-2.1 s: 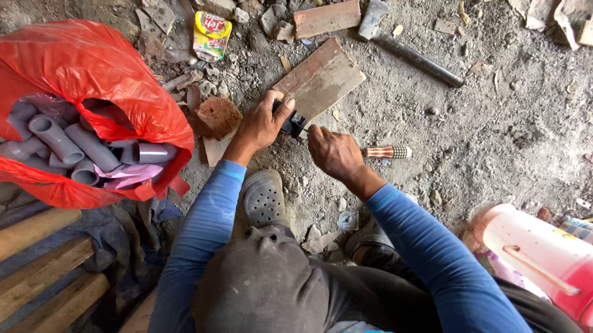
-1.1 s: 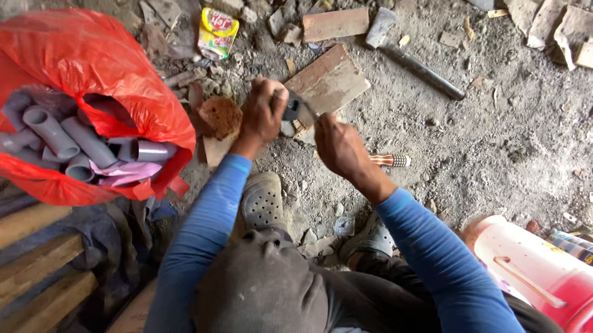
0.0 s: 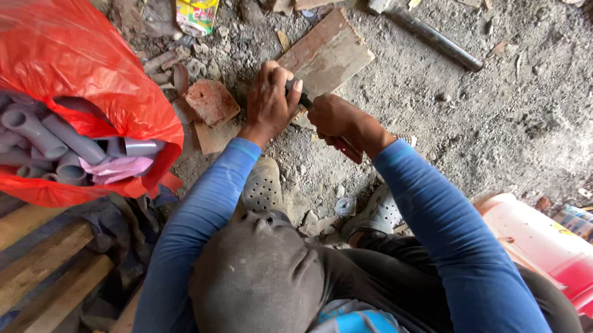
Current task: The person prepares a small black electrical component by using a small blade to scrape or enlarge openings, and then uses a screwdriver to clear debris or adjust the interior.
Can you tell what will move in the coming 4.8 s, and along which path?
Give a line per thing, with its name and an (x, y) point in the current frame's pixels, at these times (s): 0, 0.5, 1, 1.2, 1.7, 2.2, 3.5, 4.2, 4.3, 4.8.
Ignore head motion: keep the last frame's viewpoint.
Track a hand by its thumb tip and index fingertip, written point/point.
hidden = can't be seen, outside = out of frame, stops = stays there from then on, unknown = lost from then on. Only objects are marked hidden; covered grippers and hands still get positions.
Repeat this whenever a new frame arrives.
black plastic electrical box: (295, 93) (284, 94) (293, 111) (298, 95) (298, 78) (289, 87) (281, 90) (284, 96) (287, 100) (288, 93)
red utility knife: (337, 141) (365, 79) (360, 99) stops
left hand: (299, 81)/(286, 80) (267, 71)/(273, 75) (277, 78)/(283, 65) (269, 75)/(272, 62) (287, 90)/(289, 97) (277, 97)/(288, 90) (265, 81)/(282, 87) (287, 96)/(293, 100) (293, 98)/(293, 109) (290, 90)/(294, 99)
right hand: (309, 124)/(321, 130) (347, 74)/(344, 83) (305, 129)/(316, 76) (297, 127)/(305, 79) (290, 114)/(313, 64) (292, 125)/(297, 74) (288, 112)/(296, 83) (299, 103)/(308, 109) (299, 105)/(309, 112) (296, 98)/(307, 101)

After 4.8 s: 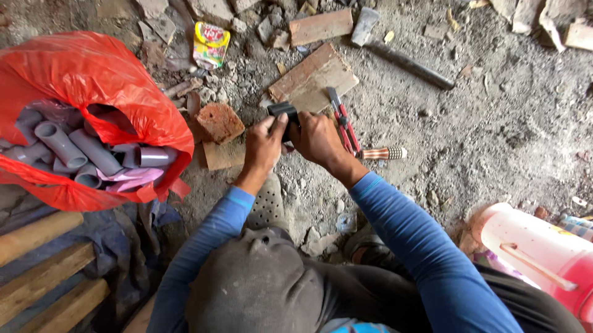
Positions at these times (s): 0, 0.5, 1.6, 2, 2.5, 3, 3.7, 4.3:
black plastic electrical box: (284, 119) (287, 118) (286, 110) (280, 116) (278, 110) (286, 113) (289, 118) (387, 94)
left hand: (286, 116)/(290, 126) (287, 115)/(292, 112) (286, 120)/(290, 106) (277, 123)/(285, 116) (281, 119)/(284, 112) (286, 122)/(285, 104) (288, 127)/(283, 122) (254, 140)/(244, 139)
right hand: (291, 124)/(302, 127) (297, 118)/(293, 118) (296, 123)/(291, 106) (289, 136)/(283, 113) (284, 132)/(282, 109) (282, 137)/(281, 105) (279, 137)/(278, 108) (375, 117)/(406, 68)

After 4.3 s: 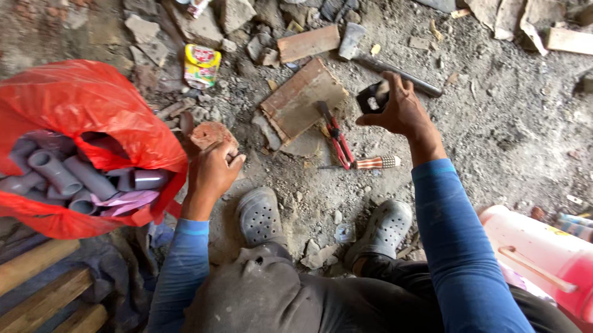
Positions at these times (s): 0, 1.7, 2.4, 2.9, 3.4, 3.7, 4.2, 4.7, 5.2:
black plastic electrical box: (372, 99) hidden hidden (357, 112) stops
black plastic electrical box: hidden hidden outside outside (429, 106) (409, 111) (288, 144) (271, 127) (271, 118)
black plastic electrical box: hidden hidden hidden outside (413, 153) (410, 157) (418, 141) stops
red utility knife: (336, 136) (336, 136) (336, 136) (336, 136) (336, 136) (336, 136) (336, 136) (323, 125) (339, 139)
left hand: (243, 156)/(232, 156) outside outside outside unknown

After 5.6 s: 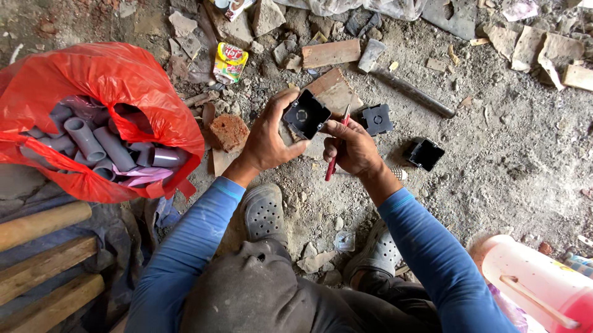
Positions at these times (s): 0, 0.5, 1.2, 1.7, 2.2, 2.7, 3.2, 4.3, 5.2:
black plastic electrical box: (307, 115) (311, 122) (300, 118) (298, 125) (304, 127) (303, 136) (305, 135) (308, 132) (297, 123)
red utility knife: (337, 143) (342, 136) (327, 132) (320, 138) (315, 134) (312, 138) hidden hidden hidden
left hand: (309, 140)/(292, 91) (313, 146)/(301, 89) (307, 144)/(288, 105) (304, 143)/(293, 103) (308, 145)/(299, 105) (299, 117)/(306, 110) (304, 111)/(306, 120) (308, 112)/(307, 118) (325, 129)/(321, 123)
right hand: (333, 122)/(324, 119) (331, 123)/(321, 109) (326, 135)/(332, 136) (316, 138)/(323, 142) (312, 140)/(320, 147) (311, 145)/(317, 146) (311, 146)/(319, 152) (314, 149)/(320, 154) (318, 157)/(321, 159)

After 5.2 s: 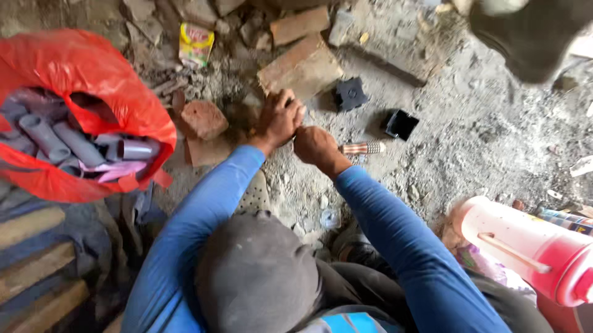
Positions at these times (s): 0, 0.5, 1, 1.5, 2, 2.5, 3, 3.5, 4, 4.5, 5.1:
black plastic electrical box: (276, 103) (271, 100) (276, 123) (281, 116) (278, 116) (279, 114) (279, 120) (279, 119) (283, 113) (280, 118) (283, 113)
red utility knife: hidden (294, 106) (294, 136) (303, 120) (297, 127) (295, 125) (293, 126) (290, 127) (298, 139) (306, 151) (306, 151)
left hand: (304, 102)/(299, 97) (269, 77)/(273, 89) (283, 90)/(277, 108) (283, 100)/(275, 96) (278, 132)/(279, 93) (279, 138)/(283, 94) (275, 138)/(284, 105) (270, 136)/(279, 103) (276, 131)/(285, 100) (281, 142)/(282, 102) (285, 138)/(286, 97)
right hand: (301, 135)/(305, 137) (292, 119)/(299, 124) (284, 114)/(291, 119) (305, 129)/(311, 135) (300, 140)/(307, 144) (293, 137)/(300, 140) (292, 136)/(297, 141) (292, 136)/(297, 141) (286, 140)/(295, 140) (319, 121)/(331, 106) (343, 121)/(355, 110)

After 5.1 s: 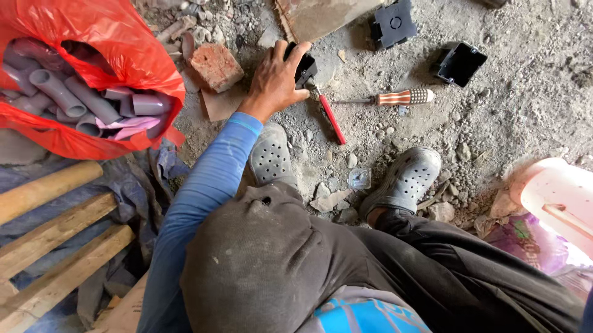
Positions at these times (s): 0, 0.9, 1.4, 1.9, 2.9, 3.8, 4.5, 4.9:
black plastic electrical box: (301, 65) (288, 75) (294, 76) (301, 77) (302, 60) (305, 62) (284, 66) (306, 83)
red utility knife: (328, 114) (319, 86) (305, 99) hidden hidden hidden (339, 111) (358, 137)
left hand: (304, 95)/(305, 43) (294, 99)/(301, 65) (301, 106)/(300, 48) (295, 96)/(306, 56) (312, 70)/(309, 47) (315, 70)/(312, 44) (277, 47)/(280, 39) (305, 73)/(302, 47)
right hand: (377, 74)/(396, 57) (321, 102)/(327, 95) (308, 106)/(317, 106) (309, 108)/(317, 111) (309, 110)/(315, 105) (306, 106)/(309, 104) (326, 115)/(339, 105) (312, 92)/(308, 42)

